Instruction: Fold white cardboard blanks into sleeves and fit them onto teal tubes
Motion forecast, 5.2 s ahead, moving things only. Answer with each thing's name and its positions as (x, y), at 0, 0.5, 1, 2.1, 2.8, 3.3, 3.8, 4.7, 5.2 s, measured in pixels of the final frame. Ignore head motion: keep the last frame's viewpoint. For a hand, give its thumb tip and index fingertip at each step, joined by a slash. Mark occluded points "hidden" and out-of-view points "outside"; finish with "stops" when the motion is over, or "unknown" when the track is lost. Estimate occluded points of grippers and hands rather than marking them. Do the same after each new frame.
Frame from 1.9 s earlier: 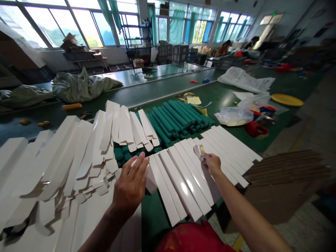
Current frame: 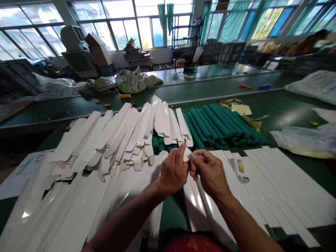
white cardboard sleeve: (186, 160) (185, 156) (172, 163) (180, 200) (180, 197) stops
white cardboard sleeve: hidden hidden (155, 209) (146, 184) (167, 151) (185, 150) (168, 141) (191, 143) (196, 149)
left hand: (187, 161)/(187, 144) (186, 162)/(190, 148) (177, 158)/(164, 141) (142, 191)/(143, 176) (175, 141)/(150, 134) (190, 150)/(189, 137) (182, 140)/(164, 134) (203, 149)/(175, 129) (211, 153)/(178, 131)
right hand: (192, 153)/(193, 158) (187, 152)/(194, 155) (174, 184)/(177, 180) (171, 187)/(168, 168) (175, 173)/(179, 167) (179, 172)/(179, 157) (186, 161)/(186, 152) unknown

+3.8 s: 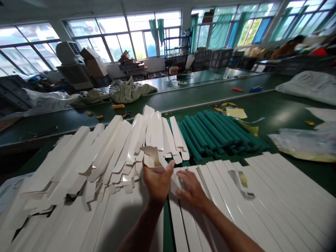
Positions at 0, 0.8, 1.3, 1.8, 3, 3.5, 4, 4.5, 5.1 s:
white cardboard sleeve: (155, 164) (182, 165) (189, 173) (196, 185) (181, 173) (183, 172) (183, 168) (182, 167) (186, 169)
left hand: (172, 161)/(152, 153) (196, 171)/(163, 148) (206, 176)/(166, 151) (211, 184)/(174, 162) (179, 165)/(169, 148) (174, 170)/(181, 152) (181, 167)/(184, 155) (183, 168)/(188, 157) (183, 174)/(193, 160)

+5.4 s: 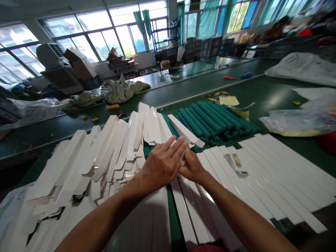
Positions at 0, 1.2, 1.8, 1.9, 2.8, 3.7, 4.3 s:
white cardboard sleeve: (183, 157) (189, 172) (178, 172) (176, 172) (172, 161) (178, 157) (177, 203)
white cardboard sleeve: hidden hidden hidden hidden hidden (148, 247) (158, 202)
left hand: (179, 161)/(188, 146) (179, 165)/(187, 152) (177, 166)/(184, 151) (176, 165)/(183, 150) (180, 163)/(171, 141) (170, 171)/(159, 149) (163, 236)/(157, 205)
right hand: (173, 162)/(175, 148) (245, 162)/(243, 164) (240, 173)/(243, 178) (240, 175)/(243, 179) (180, 155)/(184, 153) (175, 166)/(183, 161) (173, 180)/(181, 172)

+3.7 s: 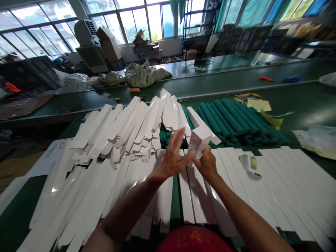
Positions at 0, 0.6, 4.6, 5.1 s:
white cardboard sleeve: (198, 143) (188, 181) (180, 196) (180, 196)
white cardboard sleeve: (166, 200) (167, 179) (220, 165) (203, 145)
left hand: (191, 152)/(184, 131) (167, 206)/(165, 181) (223, 167)/(204, 143) (213, 161)/(192, 140)
right hand: (191, 152)/(200, 150) (186, 165)/(193, 161) unknown

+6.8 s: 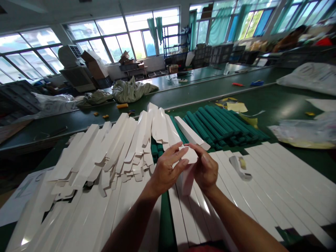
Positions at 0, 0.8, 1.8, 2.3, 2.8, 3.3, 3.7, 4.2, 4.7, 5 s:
white cardboard sleeve: (188, 168) (185, 160) (182, 160) (186, 156) (199, 173) (197, 176) (199, 176) (182, 175) (184, 180) (183, 167)
left hand: (186, 160)/(189, 148) (183, 157)/(190, 150) (183, 163)/(192, 151) (183, 163)/(197, 152) (186, 169)/(199, 159) (186, 172)/(198, 161) (185, 171)/(199, 161) (181, 162)/(188, 150) (188, 166)/(191, 154) (187, 166)/(184, 149)
right hand: (203, 156)/(192, 146) (176, 164)/(189, 146) (174, 165)/(181, 147) (176, 166)/(183, 145) (258, 166)/(253, 170) (250, 163)/(247, 166) (253, 172)/(251, 175) (244, 177)/(251, 180) unknown

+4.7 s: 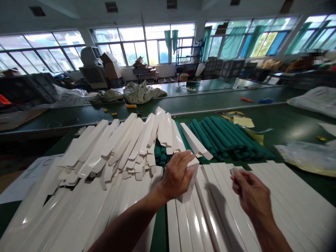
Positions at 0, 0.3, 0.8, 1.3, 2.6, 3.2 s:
white cardboard sleeve: (189, 178) (190, 166) (189, 165) (182, 168) (165, 217) (158, 231)
white cardboard sleeve: hidden hidden hidden (145, 224) hidden outside
left hand: (191, 169)/(196, 158) (191, 169)/(190, 153) (189, 172)/(194, 156) (179, 172)/(183, 154) unknown

